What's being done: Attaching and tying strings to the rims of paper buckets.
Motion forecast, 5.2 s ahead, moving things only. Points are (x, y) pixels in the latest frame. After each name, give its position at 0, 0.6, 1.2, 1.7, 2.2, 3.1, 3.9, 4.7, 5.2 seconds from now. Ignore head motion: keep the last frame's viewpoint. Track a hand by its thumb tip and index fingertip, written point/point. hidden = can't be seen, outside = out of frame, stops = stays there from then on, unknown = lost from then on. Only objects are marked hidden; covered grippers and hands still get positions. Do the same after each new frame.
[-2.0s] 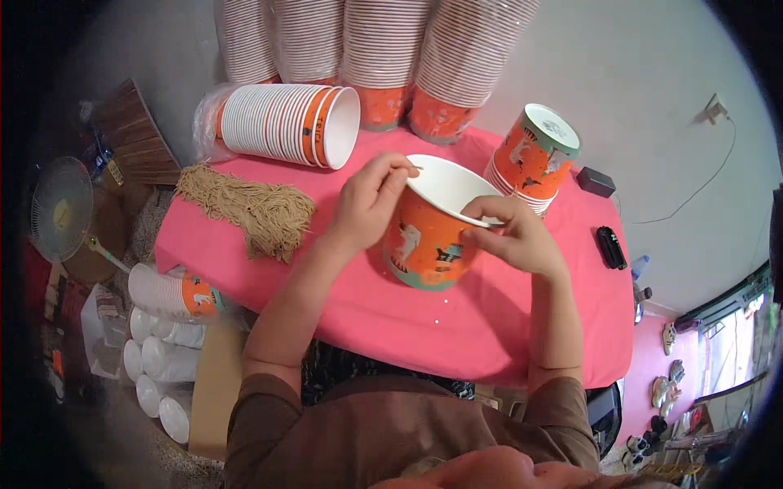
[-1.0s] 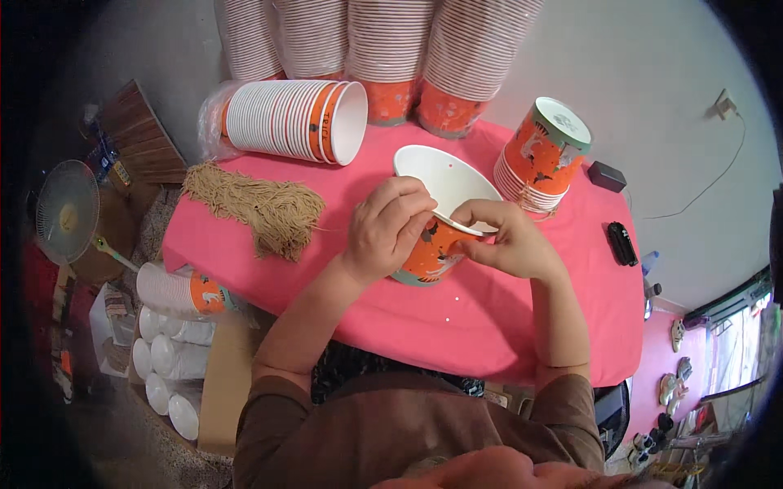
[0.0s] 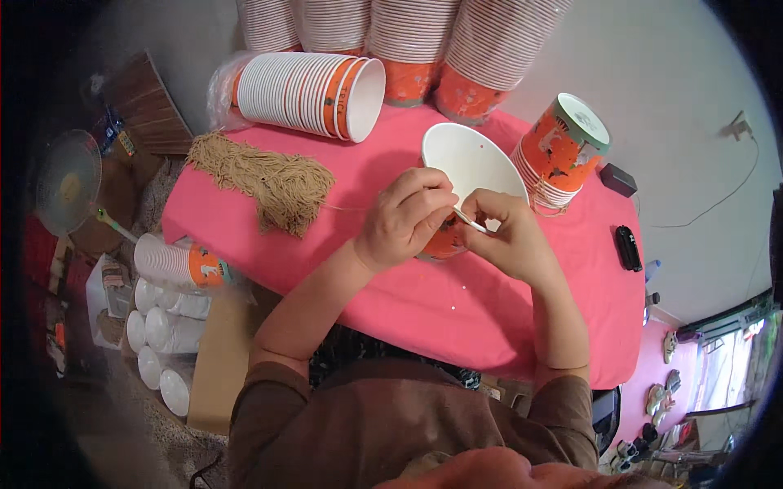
orange paper bucket: (469, 193) (457, 197) (452, 195) (460, 195) stops
piece of tan twine: (355, 209) (364, 242) (372, 247) (376, 241) (383, 241) (428, 230) (452, 230) (458, 222) (469, 239)
left hand: (450, 209)/(452, 200) (417, 238)/(417, 236) (433, 240)/(429, 241) (437, 242)/(431, 241) (449, 234)/(445, 234) (407, 238)/(403, 220) (393, 240)/(404, 234) (435, 210)/(439, 209) (441, 224)/(451, 225)
right hand: (467, 234)/(471, 227) (457, 235)/(462, 225) (467, 213)/(469, 213) (476, 221)/(476, 220) (469, 220)/(456, 216) (575, 187)/(575, 177) (513, 229)/(512, 229) (484, 214)/(482, 215) (471, 208)/(470, 193)

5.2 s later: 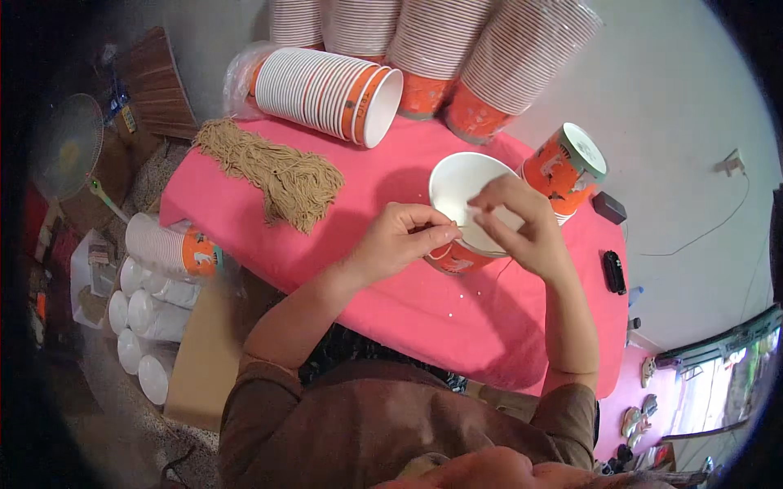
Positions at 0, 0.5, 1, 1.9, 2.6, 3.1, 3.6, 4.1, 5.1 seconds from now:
piece of tan twine: (475, 249) (477, 225) (452, 257) (438, 260) (454, 236) (459, 235) (465, 229) stops
left hand: (451, 233)/(459, 235) (438, 236)/(445, 233) (441, 237)/(447, 238) (428, 226)/(429, 222) (432, 228)/(441, 230) (442, 226)/(450, 230) (449, 235)/(454, 236) (462, 228)/(464, 224) (447, 229)/(458, 229)
right hand: (482, 220)/(482, 207) (501, 223)/(507, 218) (459, 227)/(469, 221) (443, 239)/(463, 229) (468, 234)/(461, 228) (461, 230)/(465, 223) (480, 210)/(480, 211) (474, 215)/(475, 216) (479, 211)/(482, 209)

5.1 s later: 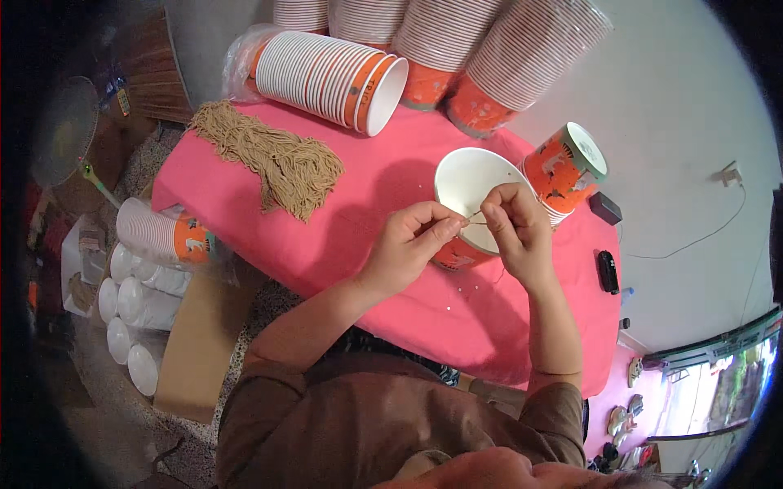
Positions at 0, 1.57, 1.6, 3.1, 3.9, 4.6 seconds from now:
orange paper bucket: (480, 209) (480, 209) (480, 209) (480, 209) (487, 209) (487, 183)
piece of tan twine: (475, 221) (467, 215) (466, 216) (455, 276) (417, 285) (460, 183)
left hand: (453, 222)/(463, 223) (441, 221)/(450, 227) (440, 225)/(450, 232) (450, 235)/(454, 252) (448, 228)/(449, 241) (433, 207)/(440, 196)
right hand: (486, 205)/(489, 204) (480, 218)/(483, 215) (479, 217)/(483, 214) (462, 326)/(466, 316) (406, 346)/(389, 328) (540, 278)/(529, 270)

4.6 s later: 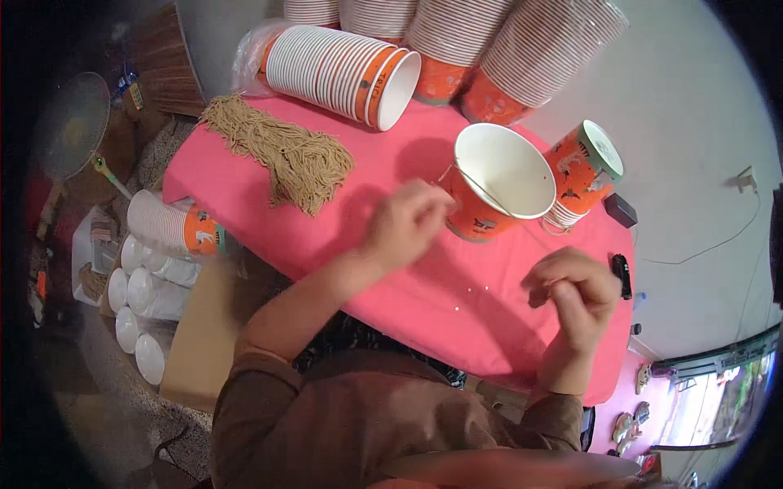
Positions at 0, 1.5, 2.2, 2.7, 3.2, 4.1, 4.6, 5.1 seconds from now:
orange paper bucket: (498, 181) (500, 199) (502, 200) (521, 204) (523, 206) (519, 205) stops
piece of tan twine: (471, 181) (501, 200) (482, 196) (511, 206) (513, 193) (511, 196) stops
left hand: (442, 205)/(450, 194) (475, 235)/(480, 228) (485, 235)/(489, 216) (451, 263)/(469, 248) (450, 265)/(471, 250) (451, 266)/(471, 251) stops
right hand: (551, 284)/(540, 275) (550, 204)/(548, 177) (528, 227)/(528, 225) (510, 252)/(511, 244) (501, 258)/(504, 250) (498, 262)/(504, 255) (496, 263)/(498, 258) (495, 263)/(498, 258)

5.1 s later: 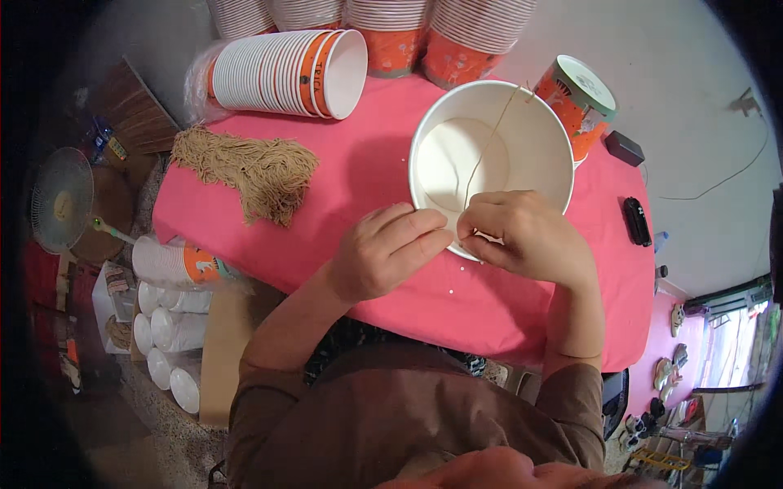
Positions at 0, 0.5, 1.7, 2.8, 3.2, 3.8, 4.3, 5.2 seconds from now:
piece of tan twine: (478, 163) (476, 164) (440, 186) (451, 183) (433, 185) (439, 182) (435, 186) (447, 175)
left hand: (431, 252)/(444, 231) (437, 209)/(444, 193) (421, 170)/(426, 167) (421, 192)/(430, 184) (427, 195)/(438, 191) (431, 194)/(426, 187) (415, 187)/(420, 183) (429, 186)/(435, 184)
right hand: (474, 240)/(477, 234) (475, 246)/(474, 234) (462, 196)/(458, 188) (474, 181)/(482, 174) (439, 189)/(446, 183) (444, 183)/(452, 191) (440, 194)/(442, 180) (460, 166)/(462, 161)

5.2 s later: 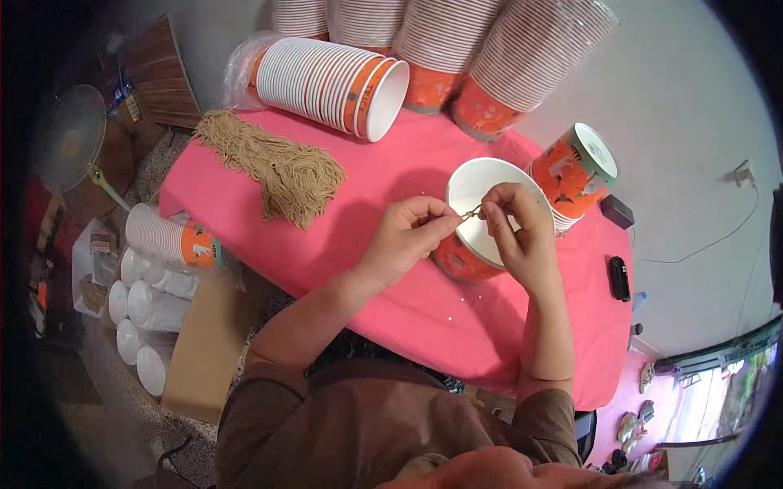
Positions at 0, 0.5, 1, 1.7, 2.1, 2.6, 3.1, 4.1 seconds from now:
orange paper bucket: (492, 220) (492, 220) (483, 231) (479, 234) (479, 226) (474, 226) (456, 230) (482, 234)
piece of tan twine: (472, 213) (476, 219) (470, 221) (473, 218) (476, 218) (450, 225) (455, 207) (448, 228)
left hand: (454, 219)/(458, 218) (456, 228)/(463, 224) (453, 229)/(455, 226) (447, 236)/(448, 233) (456, 226)/(456, 210) (431, 228)/(430, 223) (406, 221)/(403, 216) (438, 236)/(439, 219)
right hand: (486, 207)/(489, 204) (491, 210)/(493, 209) (487, 215)/(488, 211) (491, 217)/(498, 210) (490, 221)/(499, 215) (467, 233)/(469, 224) (501, 213)/(504, 202) (458, 225)/(459, 215)

